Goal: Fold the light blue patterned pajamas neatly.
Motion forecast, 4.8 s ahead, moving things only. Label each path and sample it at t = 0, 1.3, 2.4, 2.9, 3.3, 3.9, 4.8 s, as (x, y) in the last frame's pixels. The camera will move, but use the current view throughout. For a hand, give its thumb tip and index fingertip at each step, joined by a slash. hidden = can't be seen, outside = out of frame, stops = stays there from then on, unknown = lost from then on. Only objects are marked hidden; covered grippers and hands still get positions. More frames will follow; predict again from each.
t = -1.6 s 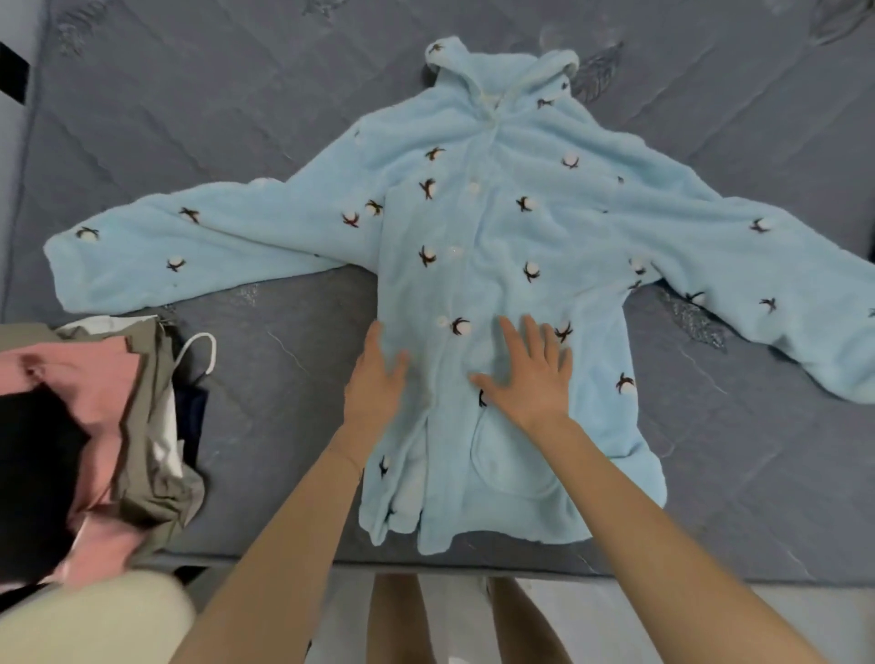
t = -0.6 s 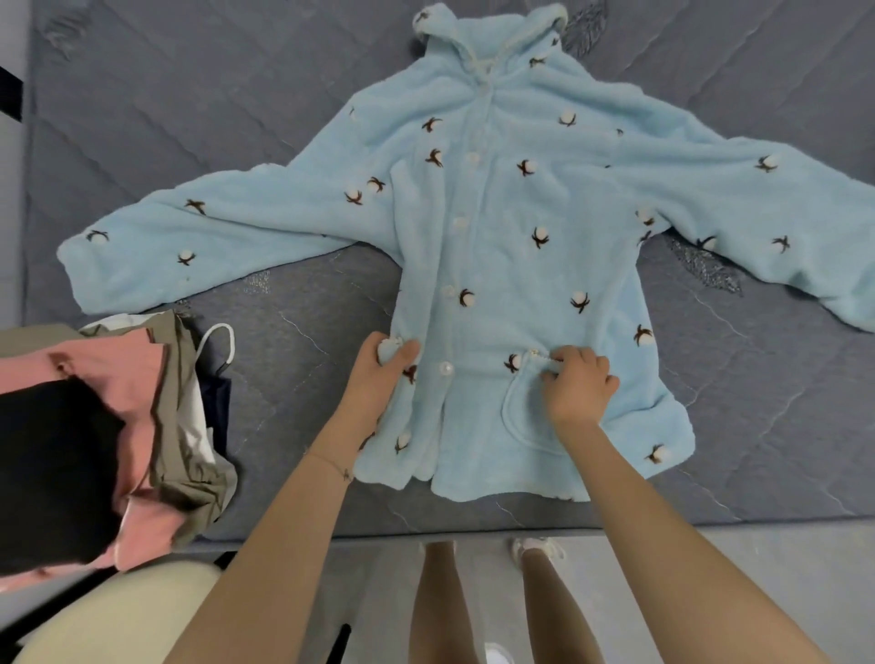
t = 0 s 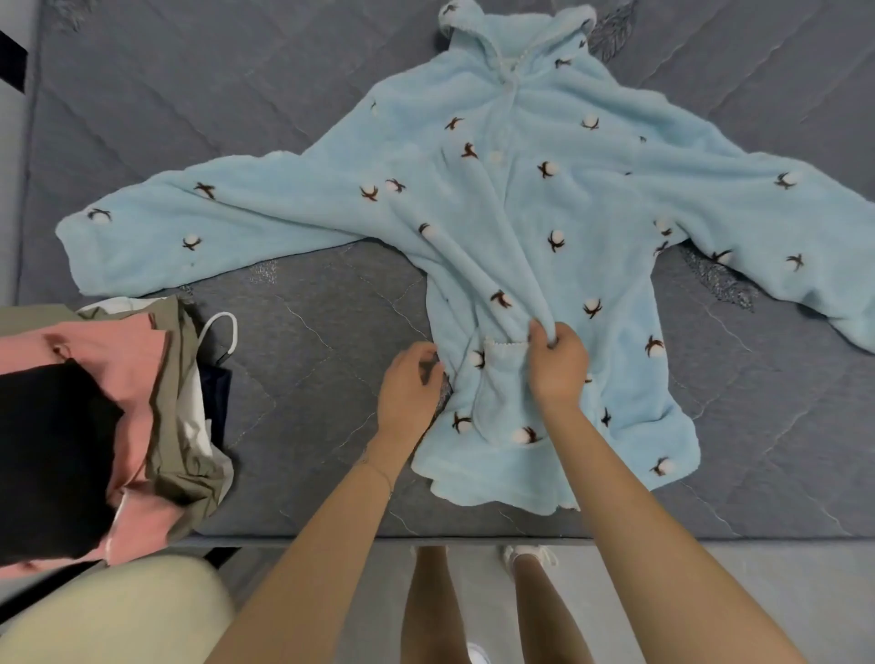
light blue patterned pajama top: (533, 249) (522, 247) (515, 260) (528, 263) (532, 277) (536, 282) (559, 266)
left hand: (438, 365)/(440, 353) (433, 387)/(423, 408) (448, 408)/(404, 357) (441, 445)/(409, 442) (405, 458)/(416, 457) (412, 463)/(391, 430) (645, 425)/(638, 374)
right hand: (538, 322)/(539, 349) (485, 320)/(496, 342) (504, 393)/(528, 346) (602, 425)/(621, 406) (670, 425)/(666, 429) (684, 443)/(696, 428) (724, 437)/(728, 450)

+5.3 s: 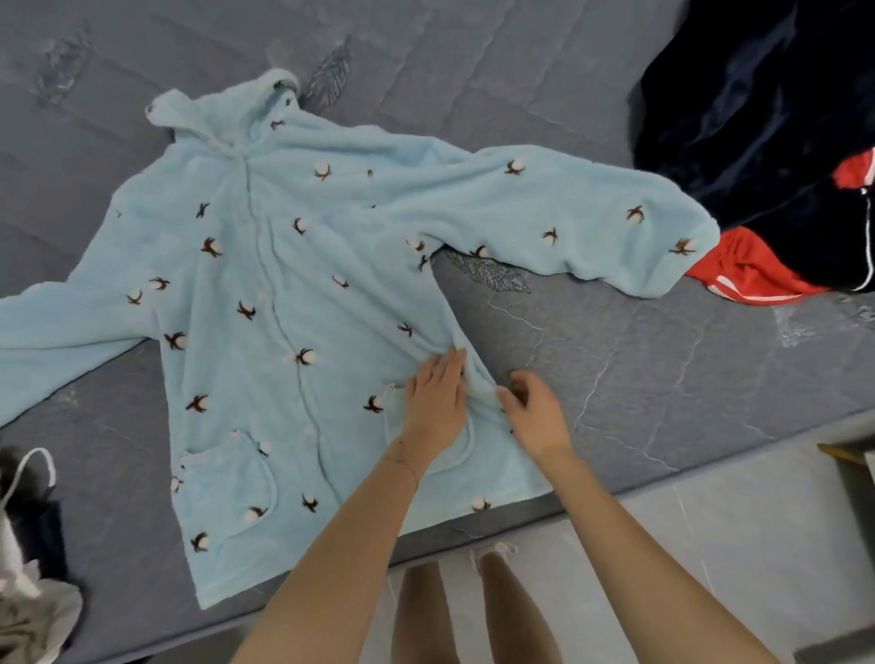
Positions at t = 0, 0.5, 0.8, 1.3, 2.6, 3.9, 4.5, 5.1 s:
light blue patterned pajama top: (308, 315) (291, 297) (294, 292) (336, 268) (320, 277) (276, 314) (271, 304) (261, 304)
left hand: (457, 378)/(458, 345) (406, 311)/(414, 277) (421, 297)/(426, 259) (504, 254)/(490, 213) (462, 215)/(426, 197) (156, 302)/(150, 274) (138, 273)/(139, 301) (132, 284)/(134, 270)
right hand: (500, 390)/(509, 379) (489, 348)/(487, 355) (466, 336)/(467, 340) (535, 262)/(555, 227) (469, 209)/(466, 184) (257, 295)/(281, 247) (252, 301)/(251, 262) (227, 308)/(222, 263)

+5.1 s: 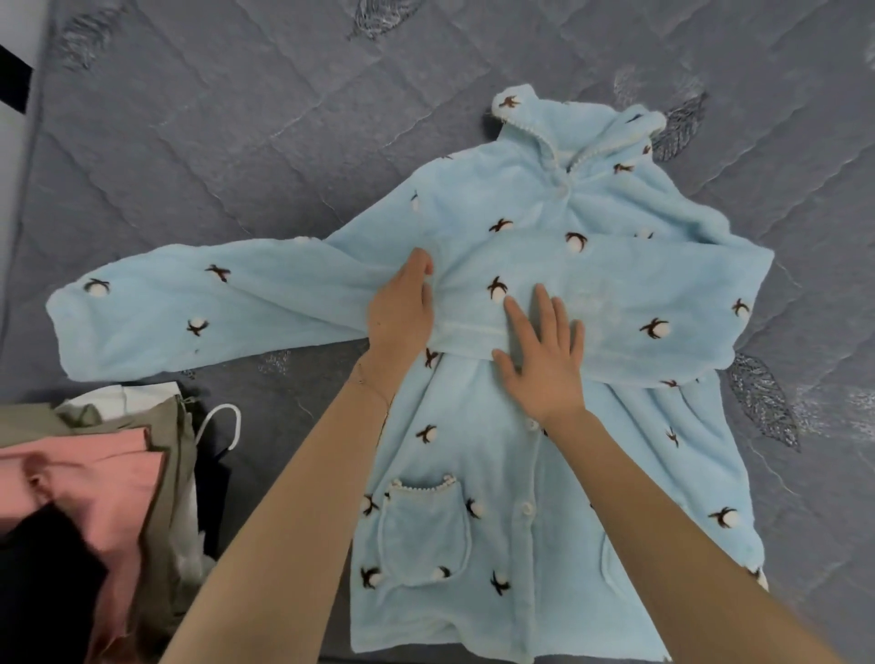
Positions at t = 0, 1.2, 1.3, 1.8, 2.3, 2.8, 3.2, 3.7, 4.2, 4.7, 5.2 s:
light blue patterned pajama top: (554, 367) (469, 329) (459, 332) (431, 327) (503, 358) (556, 365) (586, 369) (596, 375) (586, 398) (587, 424) (585, 435)
left hand: (421, 285)/(426, 270) (133, 329)/(68, 306) (117, 329)/(46, 314) (154, 263)/(133, 241) (323, 291)/(326, 258) (470, 311)/(463, 265) (534, 315)/(509, 259) (542, 340)/(522, 286) (495, 489)/(475, 425) (413, 599)/(374, 549) (410, 631)/(401, 618)
right hand: (498, 347)/(512, 297) (239, 318)/(230, 246) (226, 322)/(220, 251) (168, 261)/(199, 225) (355, 237)/(359, 247) (593, 249)/(600, 265) (737, 274)/(727, 272) (660, 314)/(679, 270) (616, 485)/(644, 422) (619, 604)/(648, 542) (666, 618)/(715, 573)

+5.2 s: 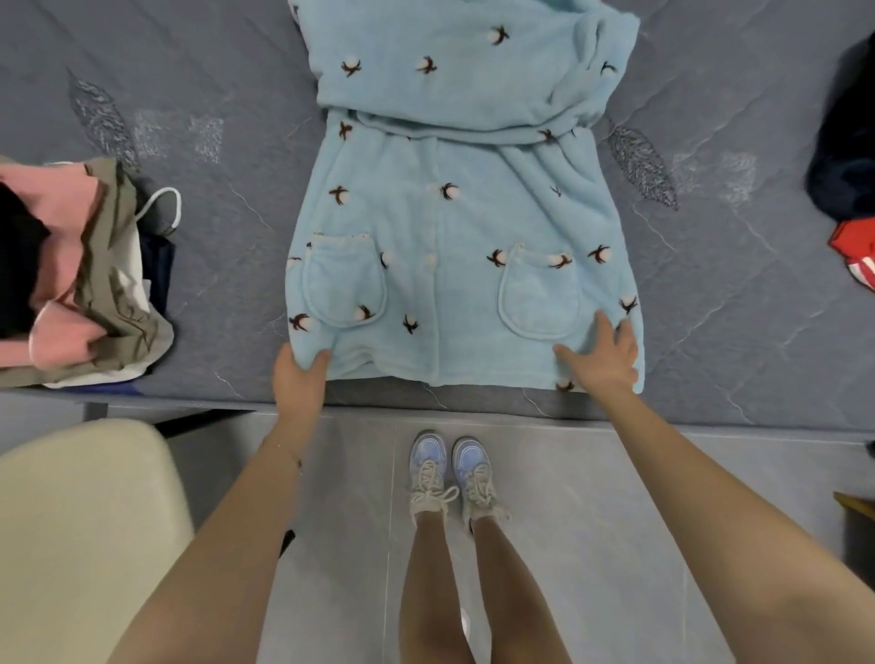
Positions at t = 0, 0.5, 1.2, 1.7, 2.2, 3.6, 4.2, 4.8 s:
light blue patterned pajama top: (462, 164) (466, 159) (459, 69) (441, 3) outside (457, 0) outside outside
left hand: (326, 350)/(320, 344) (347, 354)/(347, 355) (361, 135)/(349, 120) outside outside (462, 47)/(454, 7) outside outside/(312, 50)
right hand: (554, 348)/(600, 314) (571, 347)/(614, 340) (498, 167)/(495, 172) outside/(525, 2) outside outside outside outside/(437, 26)

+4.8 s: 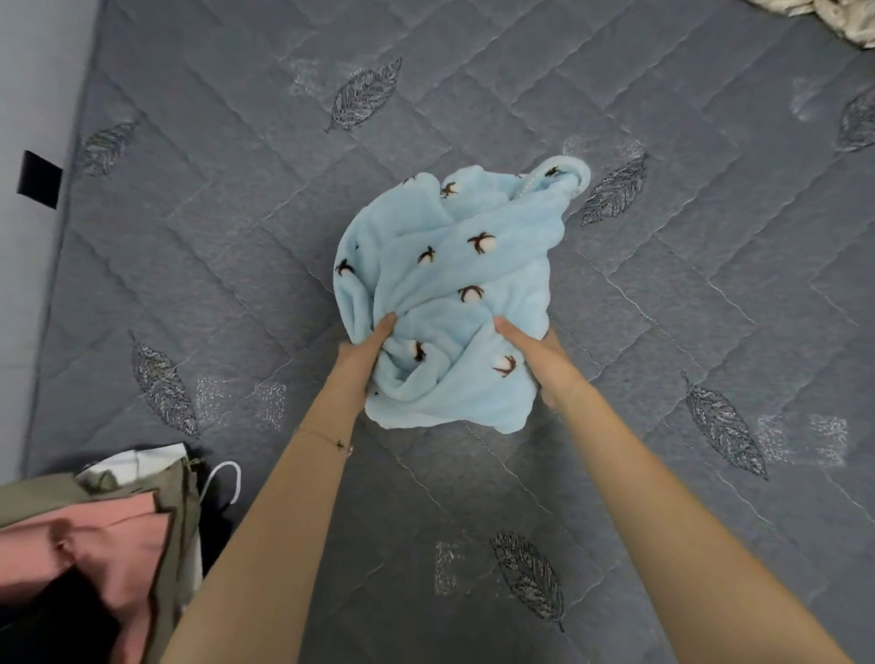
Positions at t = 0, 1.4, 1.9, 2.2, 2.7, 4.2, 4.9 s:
light blue patterned pajama top: (451, 298) (467, 459) (458, 453) (465, 432) (460, 438) (343, 587) (359, 561)
left hand: (396, 315)/(381, 329) (392, 519)/(373, 471) (327, 423)/(329, 450) (361, 424)/(347, 421) (363, 478)/(366, 464) (248, 573)/(248, 554) outside/(326, 654)
right hand: (493, 321)/(511, 312) (454, 448)/(474, 377) (508, 363)/(513, 373) (476, 368)/(514, 324) (521, 395)/(555, 342) (418, 595)/(424, 586) outside

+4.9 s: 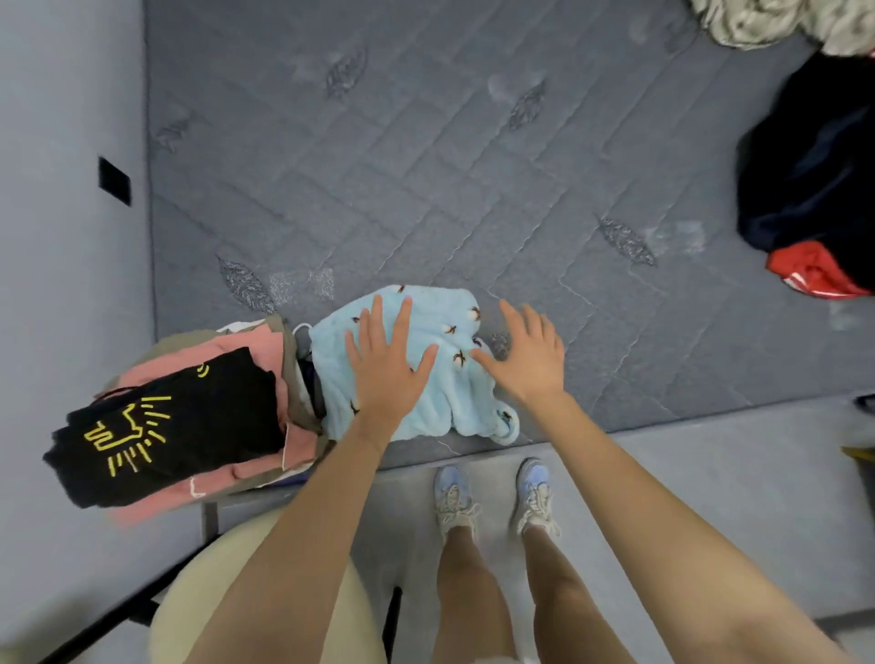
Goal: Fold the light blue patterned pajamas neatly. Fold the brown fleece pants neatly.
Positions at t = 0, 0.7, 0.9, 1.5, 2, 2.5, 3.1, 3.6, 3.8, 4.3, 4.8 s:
brown fleece pants: hidden outside outside outside outside outside outside outside outside outside (874, 223)
left hand: (433, 346)/(406, 303) (822, 275)/(800, 204) outside outside outside outside outside outside outside outside outside
right hand: (472, 347)/(507, 300) (873, 314)/outside outside outside outside outside outside outside outside outside outside

